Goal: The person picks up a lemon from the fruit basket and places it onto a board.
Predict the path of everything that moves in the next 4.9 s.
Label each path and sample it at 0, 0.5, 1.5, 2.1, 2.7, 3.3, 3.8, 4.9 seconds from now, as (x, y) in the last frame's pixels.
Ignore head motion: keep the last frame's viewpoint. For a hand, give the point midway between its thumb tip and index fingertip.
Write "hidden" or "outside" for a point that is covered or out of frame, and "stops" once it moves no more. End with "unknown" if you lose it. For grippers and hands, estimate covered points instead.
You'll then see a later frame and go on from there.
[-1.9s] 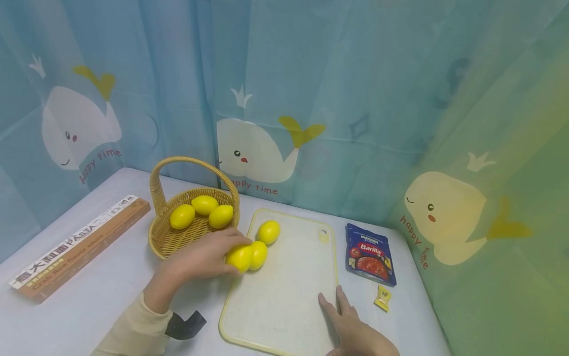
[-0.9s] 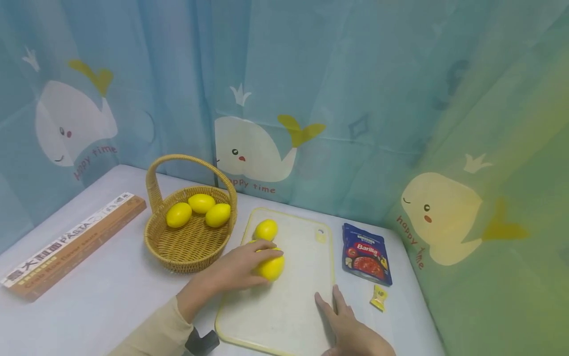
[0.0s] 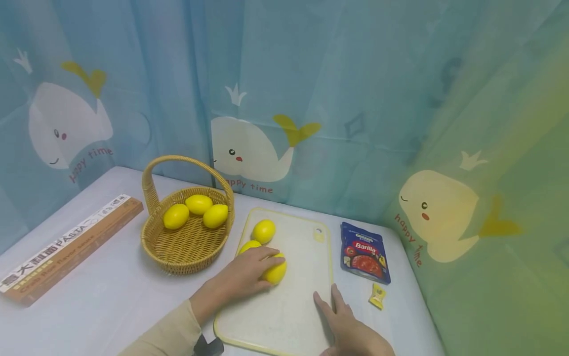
left hand: (290, 273) (290, 271) (285, 260) (271, 242) (223, 213) (209, 200) stops

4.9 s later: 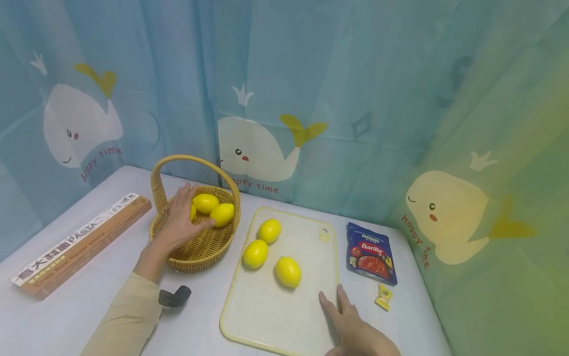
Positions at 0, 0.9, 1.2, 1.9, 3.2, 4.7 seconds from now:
yellow lemon: (188, 213) (188, 213) (188, 213) (189, 220) (192, 232) (199, 234)

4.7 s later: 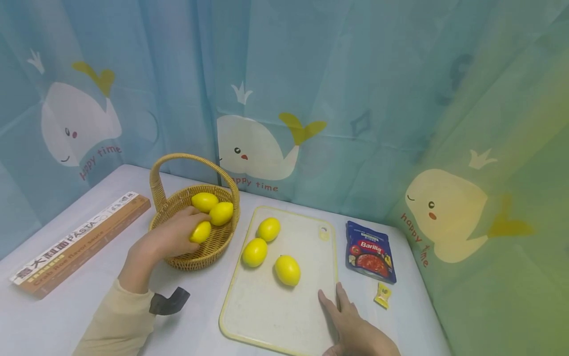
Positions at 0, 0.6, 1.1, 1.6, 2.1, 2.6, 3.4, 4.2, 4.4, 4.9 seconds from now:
yellow lemon: (198, 232) (210, 237) (223, 247) (239, 259) (253, 272) (258, 284) stops
left hand: (214, 231) (226, 236) (239, 245) (255, 261) (270, 275) (275, 286) (279, 288) (270, 285) stops

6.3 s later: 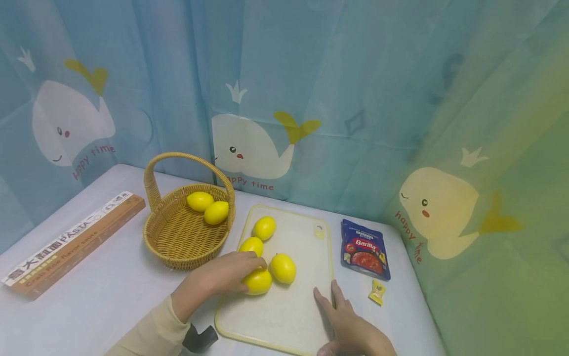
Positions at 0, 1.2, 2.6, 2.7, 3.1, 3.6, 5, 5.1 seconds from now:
left hand: (267, 280) (264, 270) (221, 200) (221, 199) (225, 202) (230, 215) stops

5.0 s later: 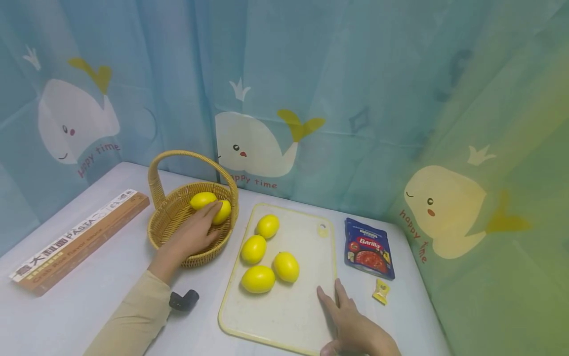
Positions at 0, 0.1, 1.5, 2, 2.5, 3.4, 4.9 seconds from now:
yellow lemon: (220, 212) (219, 212) (214, 224) (211, 225) (211, 227) (205, 238) (210, 237)
left hand: (231, 216) (232, 215) (231, 221) (227, 222) (225, 226) (222, 234) (226, 234)

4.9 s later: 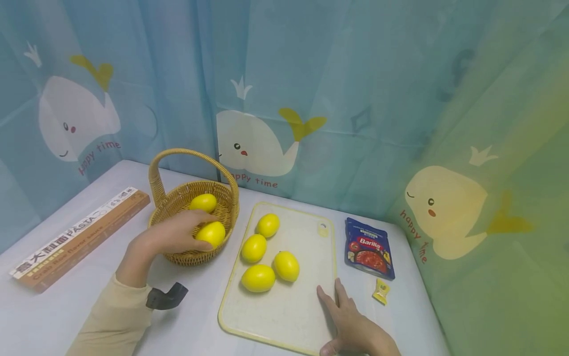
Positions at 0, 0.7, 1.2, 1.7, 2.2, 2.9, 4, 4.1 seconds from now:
yellow lemon: (211, 235) (228, 252) (234, 260) (236, 267) (242, 273) (249, 281) stops
left hand: (227, 233) (244, 249) (248, 260) (249, 268) (256, 276) (263, 281) stops

